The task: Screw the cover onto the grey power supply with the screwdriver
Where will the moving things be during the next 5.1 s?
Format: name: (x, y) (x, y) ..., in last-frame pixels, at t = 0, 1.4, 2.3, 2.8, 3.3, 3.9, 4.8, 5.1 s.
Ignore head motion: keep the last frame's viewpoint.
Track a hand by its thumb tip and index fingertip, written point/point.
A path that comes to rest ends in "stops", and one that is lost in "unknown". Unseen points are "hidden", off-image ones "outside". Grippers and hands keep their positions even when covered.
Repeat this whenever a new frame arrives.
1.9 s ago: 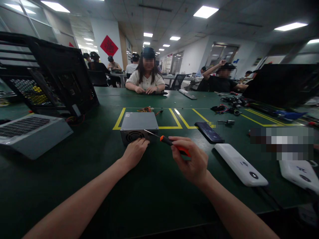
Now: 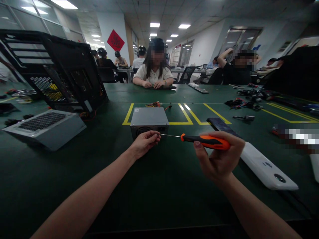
orange and black screwdriver: (193, 139) (182, 150) (174, 161) (176, 157) (177, 149) (176, 148) stops
left hand: (157, 136)/(159, 134) (161, 139)/(162, 137) (157, 134)/(161, 137) (157, 132)/(161, 138) (159, 133)/(157, 144) (159, 134)/(159, 142) (160, 135)/(165, 132) (161, 136)/(164, 136)
right hand: (197, 143)/(211, 134) (184, 158)/(187, 154) (173, 169)/(172, 166) (176, 165)/(174, 163) (176, 155)/(175, 154) (175, 155)/(174, 153) (174, 153)/(174, 152) (172, 153)/(174, 148)

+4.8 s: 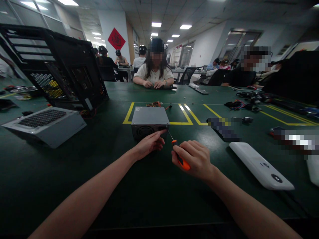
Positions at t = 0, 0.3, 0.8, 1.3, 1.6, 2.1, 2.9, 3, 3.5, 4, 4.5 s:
orange and black screwdriver: (176, 146) (175, 145) (173, 148) (174, 146) (176, 145) (176, 143) (176, 136) (177, 136) (175, 140) (176, 140) (174, 143)
left hand: (161, 134)/(166, 131) (161, 135)/(165, 135) (151, 132)/(155, 123) stops
right hand: (175, 152)/(174, 151) (173, 152)/(174, 147) (169, 159)/(171, 153) (171, 158)/(172, 153) (175, 154)/(177, 151) (174, 151)/(177, 149) (181, 146)/(177, 140) (181, 147)/(178, 139) (176, 152)/(170, 147) (178, 151)/(175, 145) (174, 154)/(174, 154)

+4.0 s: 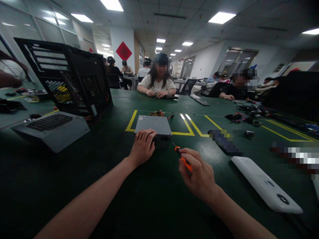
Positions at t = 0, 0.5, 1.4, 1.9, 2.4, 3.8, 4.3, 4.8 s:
right hand: (181, 163)/(179, 158) (177, 167)/(177, 166) (175, 169)/(176, 170) (173, 170)/(174, 170) (174, 167)/(174, 164) (175, 169)/(175, 167) stops

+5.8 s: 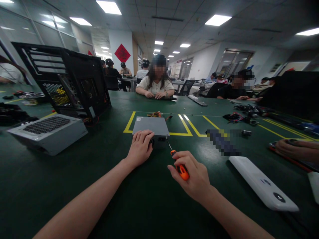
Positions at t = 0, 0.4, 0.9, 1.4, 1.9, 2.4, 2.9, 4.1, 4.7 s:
right hand: (172, 167)/(175, 165) (177, 162)/(178, 161) (178, 163)/(180, 161) (184, 164)/(184, 159) (182, 164)/(180, 158) (182, 165)/(181, 157) (183, 165)/(177, 160) (180, 168)/(175, 162) (179, 166)/(177, 159)

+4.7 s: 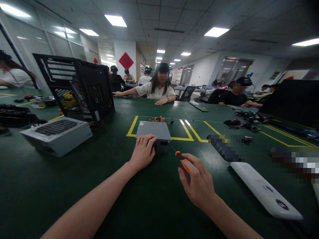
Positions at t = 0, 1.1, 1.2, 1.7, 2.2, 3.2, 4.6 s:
right hand: (181, 169)/(180, 162) (183, 166)/(182, 161) (182, 167)/(181, 162) (184, 166)/(182, 160) (179, 171)/(177, 168) (183, 168)/(181, 163) (180, 173)/(179, 171)

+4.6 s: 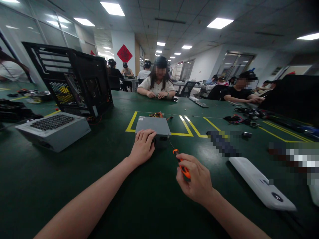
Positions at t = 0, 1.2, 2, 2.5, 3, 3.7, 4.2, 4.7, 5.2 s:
left hand: (153, 143)/(157, 134) (153, 143)/(157, 133) (157, 149)/(168, 140) stops
right hand: (180, 168)/(178, 166) (178, 168)/(175, 166) (181, 163)/(180, 157) (184, 160)/(182, 157) (183, 163)/(180, 160) (180, 163)/(179, 156) (185, 160)/(184, 158) (183, 163)/(182, 162) (182, 163)/(180, 162)

